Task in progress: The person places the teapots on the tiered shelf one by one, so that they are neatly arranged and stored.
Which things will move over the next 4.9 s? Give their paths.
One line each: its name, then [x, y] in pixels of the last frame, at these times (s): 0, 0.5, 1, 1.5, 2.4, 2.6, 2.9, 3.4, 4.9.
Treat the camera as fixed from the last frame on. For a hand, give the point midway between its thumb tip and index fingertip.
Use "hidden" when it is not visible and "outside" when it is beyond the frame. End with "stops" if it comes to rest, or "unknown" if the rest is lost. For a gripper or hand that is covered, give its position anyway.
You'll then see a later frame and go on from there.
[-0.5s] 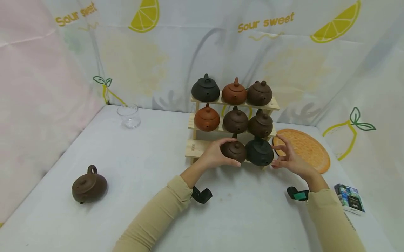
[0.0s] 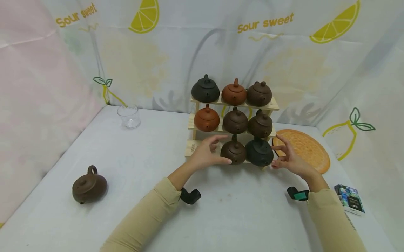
dark brown clay teapot: [90, 188] [90, 188] [90, 188] [90, 188] [90, 188] [91, 187] [104, 180] [132, 171] [202, 153]
left hand: [226, 149] [188, 150] [143, 149] [106, 158] [87, 186] [88, 186] [101, 180] [129, 171] [200, 154]

